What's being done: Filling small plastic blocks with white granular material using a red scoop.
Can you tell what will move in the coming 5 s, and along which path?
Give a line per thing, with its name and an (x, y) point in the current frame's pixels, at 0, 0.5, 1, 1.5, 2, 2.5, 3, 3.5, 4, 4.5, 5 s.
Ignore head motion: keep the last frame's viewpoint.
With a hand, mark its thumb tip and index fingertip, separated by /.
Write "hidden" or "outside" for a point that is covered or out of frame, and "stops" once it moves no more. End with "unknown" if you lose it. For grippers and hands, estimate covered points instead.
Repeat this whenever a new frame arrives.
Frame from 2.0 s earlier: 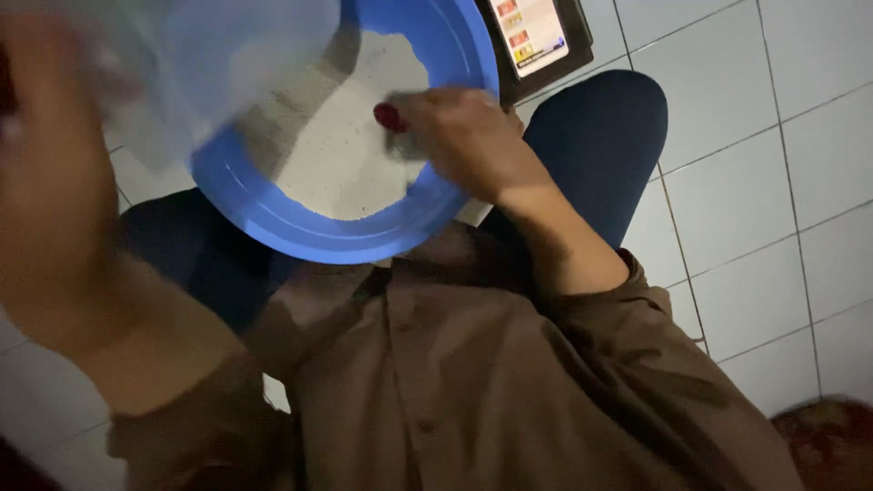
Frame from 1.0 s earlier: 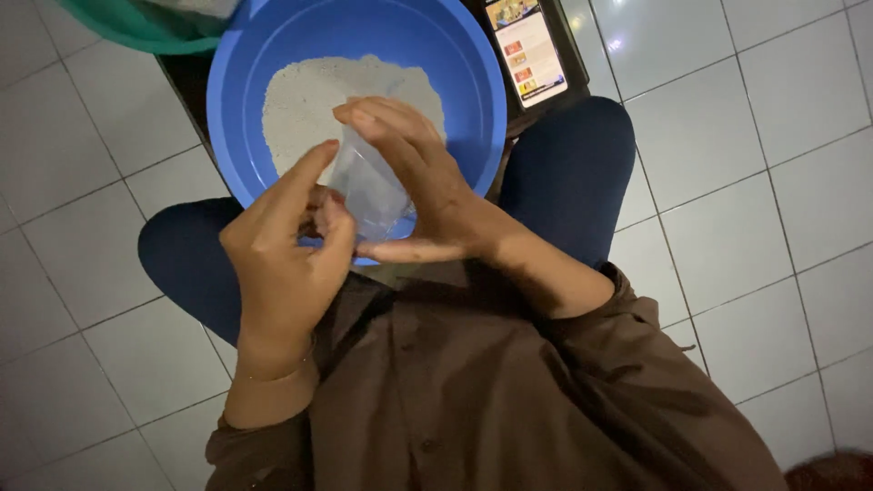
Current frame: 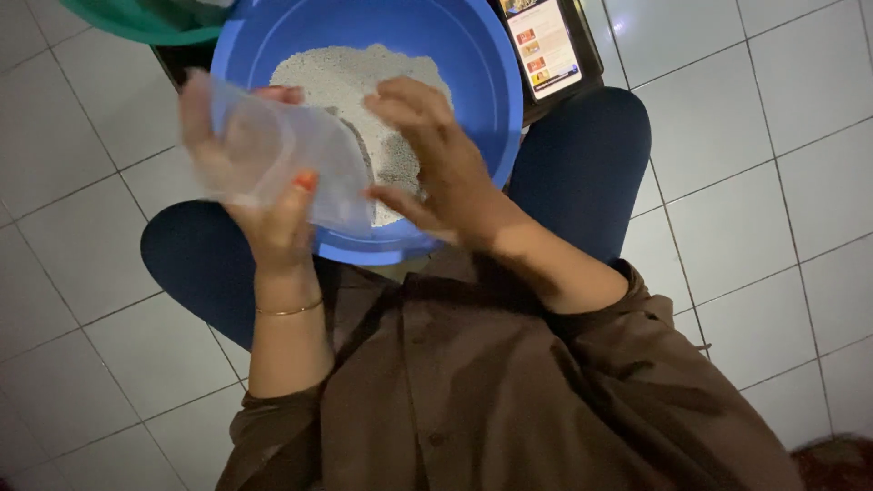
clear plastic zip pouch: (280, 157) (250, 171) (261, 197) (245, 177) (260, 153) (245, 161) (337, 149) (335, 143) (340, 162) (351, 160) (287, 82)
left hand: (307, 175)/(195, 81) (272, 203)/(174, 138) (283, 216)/(190, 164) (251, 201)/(162, 154) (318, 183)/(255, 124) (296, 144)/(272, 150) (348, 142)/(324, 193) (350, 231)/(221, 122) (337, 208)/(292, 152) (318, 215)/(276, 228) (253, 74)/(204, 113)
right hand: (363, 192)/(368, 107) (365, 154)/(356, 99) (378, 147)/(368, 124) (379, 140)/(371, 122) (388, 135)/(386, 115) (384, 154)/(384, 104) (361, 247)/(354, 90) (366, 226)/(350, 100) (385, 238)/(341, 145) (401, 220)/(384, 187) (382, 168)/(379, 98)

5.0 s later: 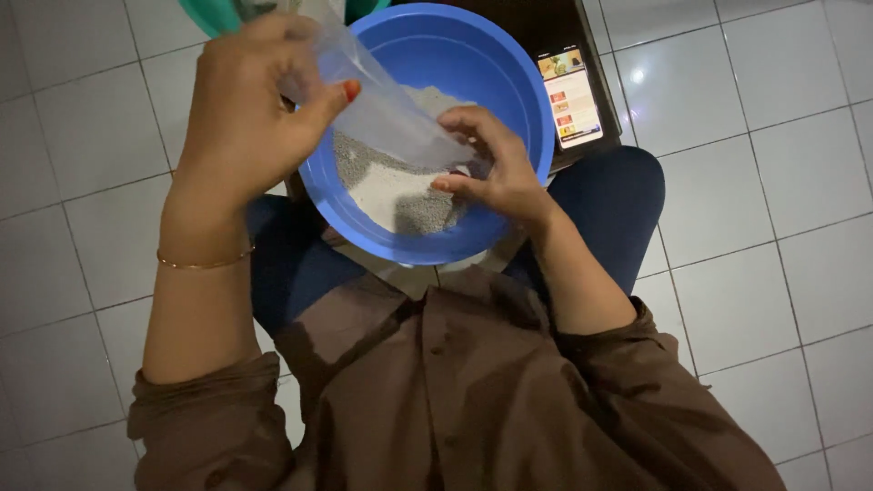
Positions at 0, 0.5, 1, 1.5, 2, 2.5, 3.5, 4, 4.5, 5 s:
clear plastic zip pouch: (375, 98) (370, 116) (342, 93) (386, 125) (395, 142) (346, 144) (351, 153) (387, 139) (368, 150) (364, 165)
red plastic scoop: (460, 173) (460, 173) hidden hidden hidden (463, 187) (406, 111) (402, 74) (392, 68) (395, 122)
left hand: (355, 87)/(312, 109) (336, 84)/(326, 106) (373, 116)/(284, 45) (420, 151)/(365, 96) (440, 173)/(354, 85) (393, 163)/(302, 100) (397, 175)/(312, 99) (432, 169)/(353, 86) (415, 177)/(327, 99) (409, 190)/(323, 113)
right hand: (434, 180)/(440, 124) (446, 158)/(465, 190) (440, 162)/(435, 161) (416, 201)/(427, 130) (409, 190)/(402, 143) (462, 203)/(476, 180) (441, 121)/(429, 126) (460, 72)/(442, 61) (433, 62)/(395, 55) (426, 134)/(417, 131)

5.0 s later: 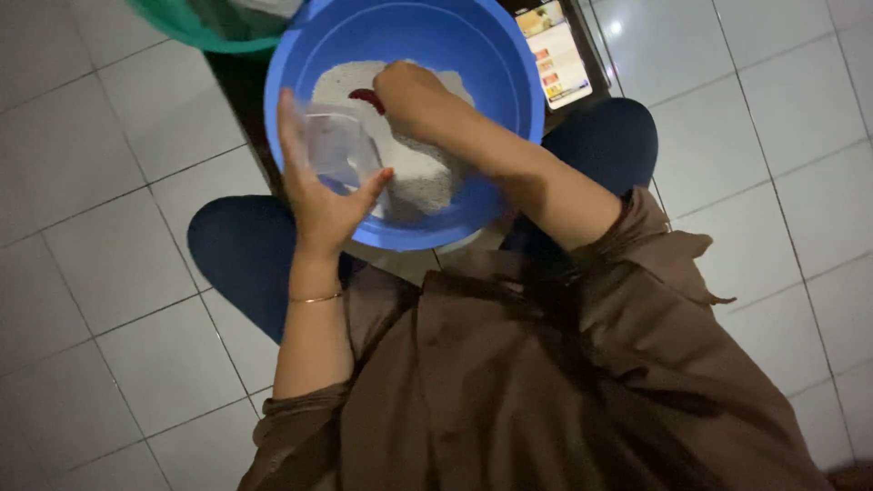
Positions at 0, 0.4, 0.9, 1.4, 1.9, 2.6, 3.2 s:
clear plastic zip pouch: (338, 150) (340, 144) (349, 137) (356, 140) (346, 141) (352, 140) (346, 145)
red plastic scoop: (367, 101) (370, 96) (384, 60) (359, 71) (398, 56) (395, 133) (394, 127)
left hand: (390, 171)/(285, 99) (392, 166)/(286, 91) (398, 173)/(303, 87) (409, 170)/(313, 86) (398, 166)/(301, 92) (398, 167)/(308, 93) (406, 175)/(314, 94)
right hand: (402, 111)/(392, 109) (418, 101)/(414, 114) (416, 71)/(422, 77) (411, 85)/(396, 64) (432, 62)/(424, 53) (418, 141)/(426, 144) (432, 123)/(426, 128)

